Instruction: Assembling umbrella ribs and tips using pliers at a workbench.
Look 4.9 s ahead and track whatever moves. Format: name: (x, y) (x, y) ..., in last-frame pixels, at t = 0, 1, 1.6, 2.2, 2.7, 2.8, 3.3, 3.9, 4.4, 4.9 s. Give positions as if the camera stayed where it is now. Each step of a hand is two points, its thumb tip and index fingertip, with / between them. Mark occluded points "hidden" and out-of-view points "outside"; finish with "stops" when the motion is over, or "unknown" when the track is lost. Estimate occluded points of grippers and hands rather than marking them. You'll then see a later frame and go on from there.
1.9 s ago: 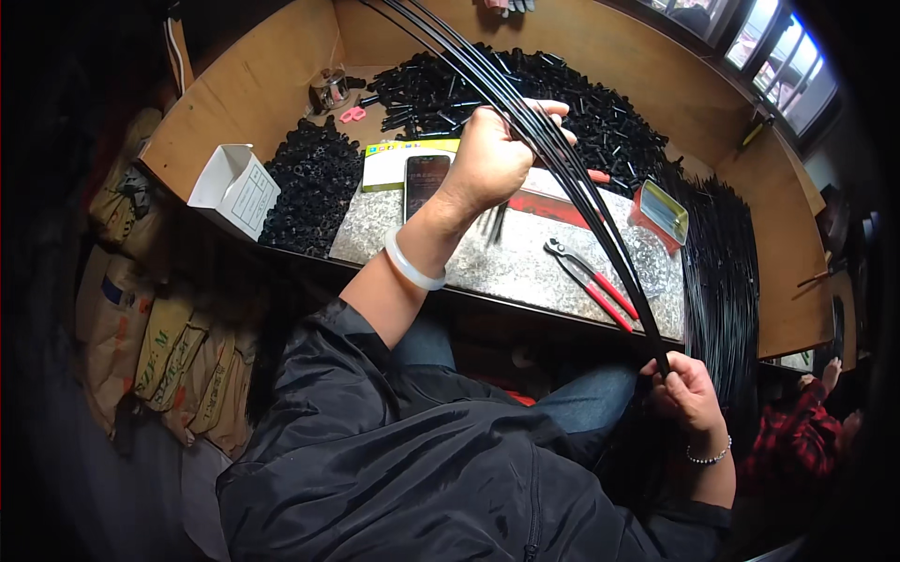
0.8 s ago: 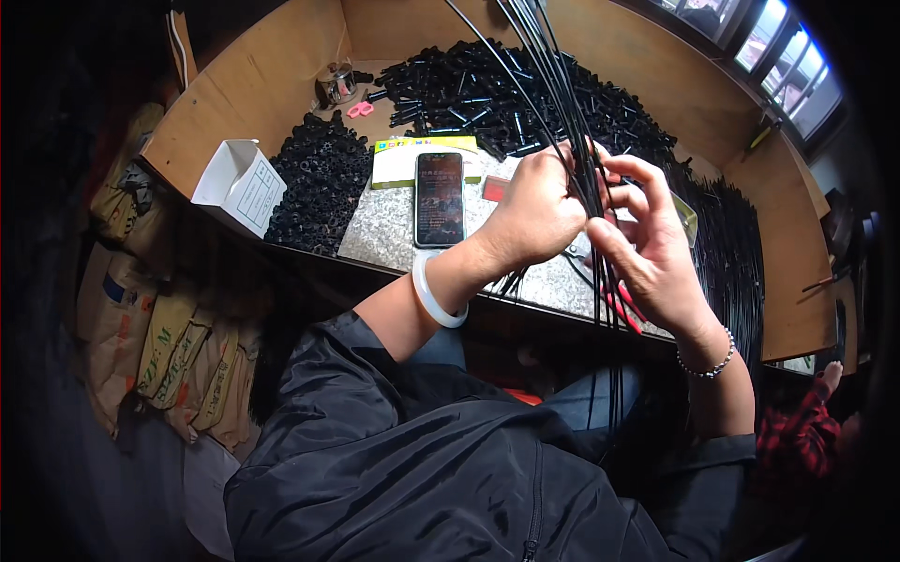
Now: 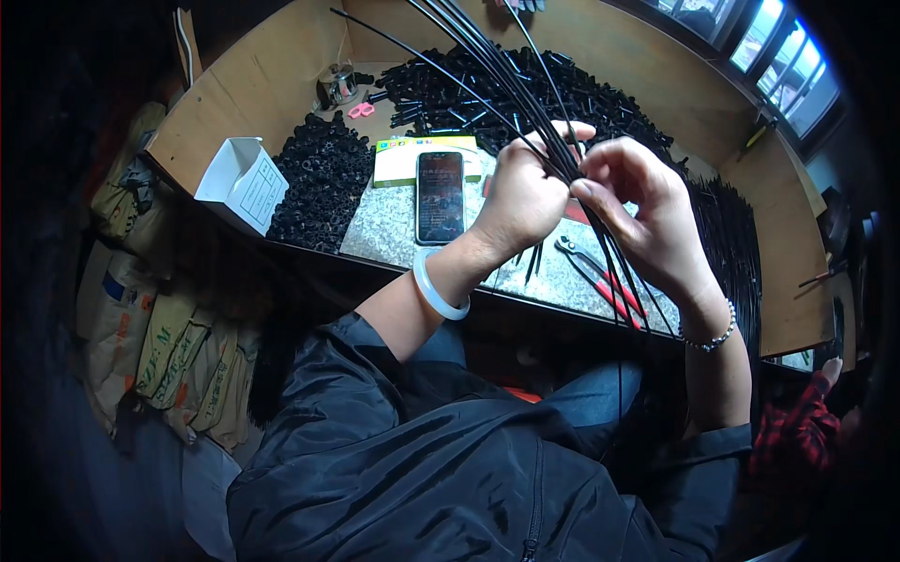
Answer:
bundle of black umbrella ribs: (562, 162) (562, 157) (555, 150) (500, 156) (625, 229) (649, 229) (615, 232) (594, 224) (620, 222) (636, 243)
single black umbrella rib: (557, 96) (564, 88) (643, 393) (639, 470) hidden hidden hidden hidden hidden hidden
single black umbrella rib: hidden hidden hidden hidden hidden hidden hidden (718, 312) (782, 282) hidden
left hand: (572, 167)/(591, 140) (571, 164)/(597, 158) (576, 146)/(596, 133) (551, 75)/(556, 71) (668, 210)/(657, 187) (686, 234)/(678, 214) (632, 225)/(637, 213) (621, 194)/(622, 172) (651, 210)/(657, 186) (657, 248)/(670, 228)
right hand: (581, 190)/(588, 170) (563, 151)/(567, 143) unknown

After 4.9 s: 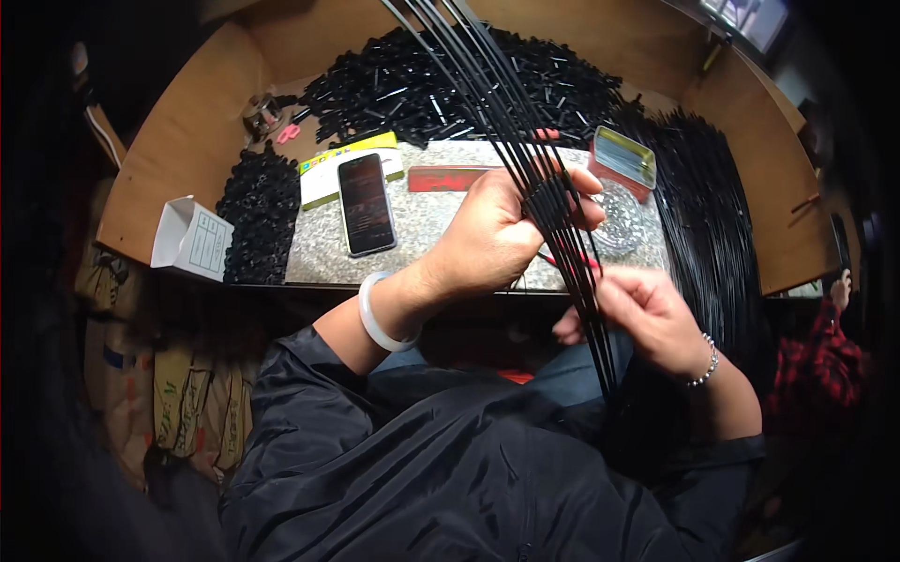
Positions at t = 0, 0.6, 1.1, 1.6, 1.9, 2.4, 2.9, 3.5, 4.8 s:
bundle of black umbrella ribs: (554, 211) (527, 221) (487, 256) (487, 274) (488, 281) (490, 278) (490, 278) hidden (491, 278)
left hand: (578, 213)/(594, 183) (484, 150)/(502, 132) (503, 277)/(513, 258) (492, 307)/(536, 300) stops
right hand: (594, 291)/(567, 295) (555, 338)/(547, 338) (510, 316)/(512, 307) (626, 289)/(641, 272) (633, 172)/(637, 170) (622, 150)/(626, 149) (519, 163)/(524, 164) (513, 162)/(517, 165) (512, 162)/(516, 164)

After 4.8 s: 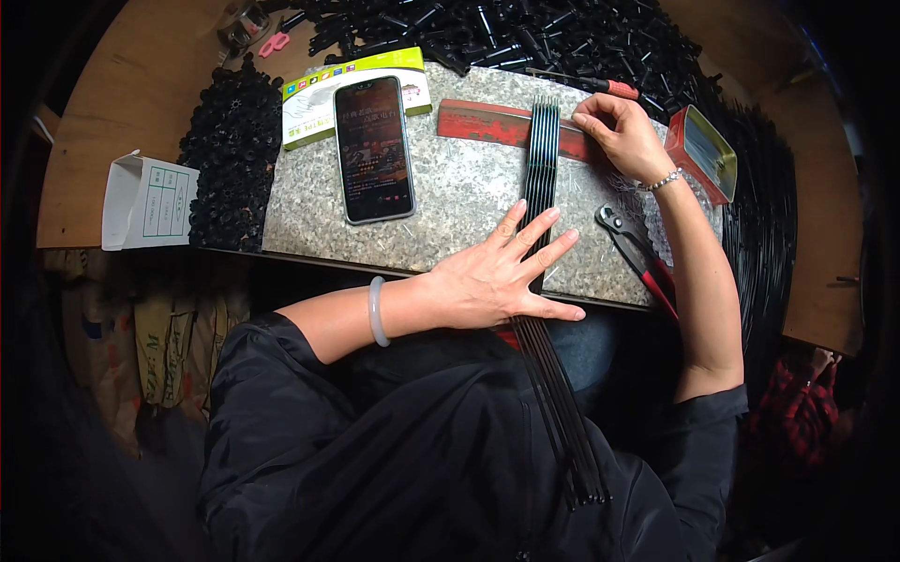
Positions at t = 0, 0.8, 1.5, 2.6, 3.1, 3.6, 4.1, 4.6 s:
thin metal wire: hidden hidden hidden hidden (692, 147) (590, 111) (573, 112) (563, 108)
right hand: (578, 115)/(582, 118) (573, 116)/(579, 119) (573, 114)/(572, 108) (704, 146)/(708, 147) (698, 149)/(703, 150) (605, 109)/(606, 112) (583, 108)/(586, 114) (573, 102)/(573, 107)

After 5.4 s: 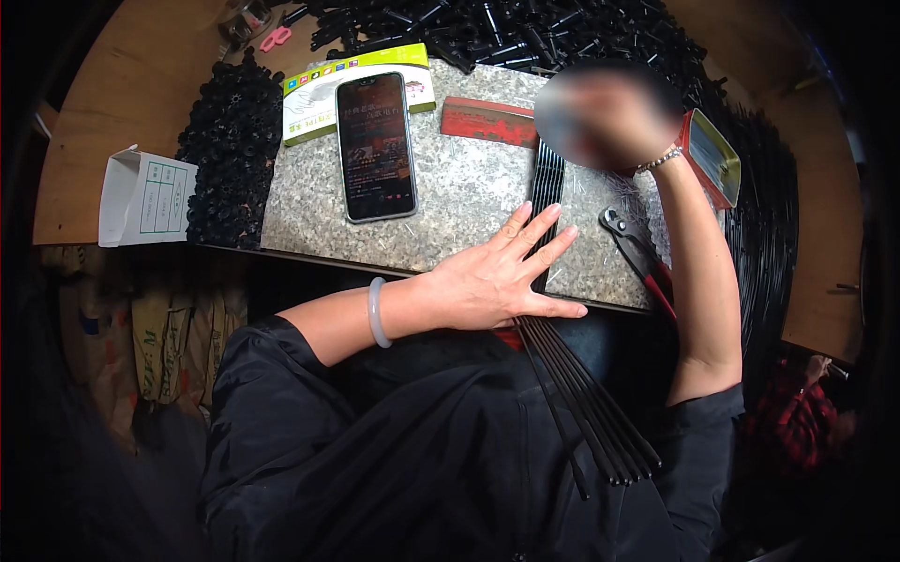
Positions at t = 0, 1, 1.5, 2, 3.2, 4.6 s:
bundle of black umbrella ribs: (536, 270) (544, 254) (573, 302) (586, 316) (578, 295) (573, 280)
thin metal wire: hidden (700, 148) (705, 218) (670, 409) (668, 411) (642, 421)
left hand: (517, 315)/(592, 307) (569, 382)/(629, 331) (625, 420)/(673, 393) (623, 405)/(674, 385) (616, 407)/(648, 378) (591, 427)/(636, 384)
right hand: (569, 102)/(567, 102) (699, 155)/(703, 150) (721, 347)/(726, 348) (688, 417)/(703, 422) (686, 419)/(699, 423) (663, 423)/(669, 424)

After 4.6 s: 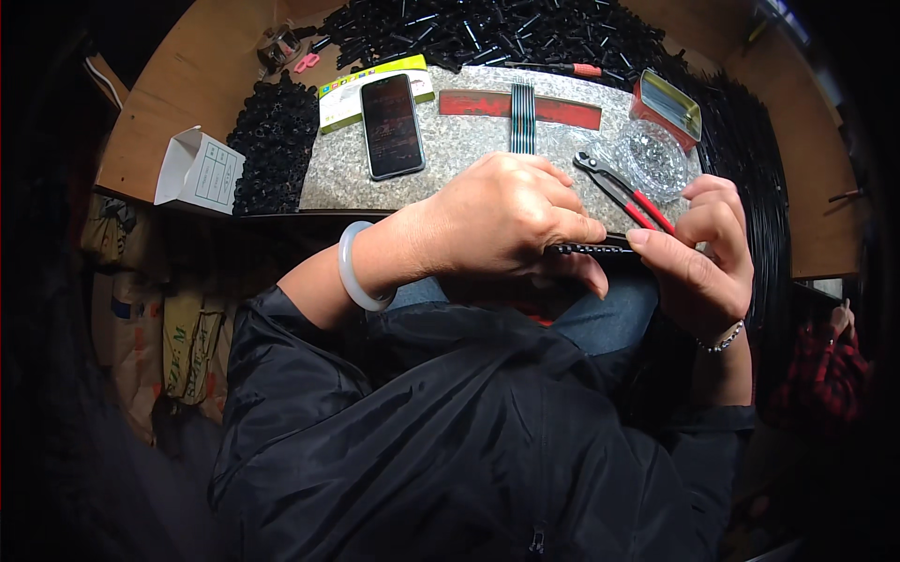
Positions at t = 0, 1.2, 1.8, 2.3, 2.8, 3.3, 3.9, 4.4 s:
bundle of black umbrella ribs: (523, 148) (520, 153) (610, 293) (656, 303) (542, 348) (568, 358) (563, 323) (573, 318)
left hand: (582, 290)/(607, 233) (542, 299)/(600, 224) (558, 279)/(582, 193) (558, 239)/(561, 247) (632, 309)/(657, 221) (661, 358)/(677, 246) (439, 70)/(440, 64) (547, 44)/(535, 33)
right hand: (644, 260)/(637, 234) (629, 350)/(664, 160) (702, 288)/(691, 306) (642, 438)/(673, 377) (538, 278)/(534, 282) (607, 283)/(551, 269) (595, 240)/(565, 258) (600, 239)/(571, 257)

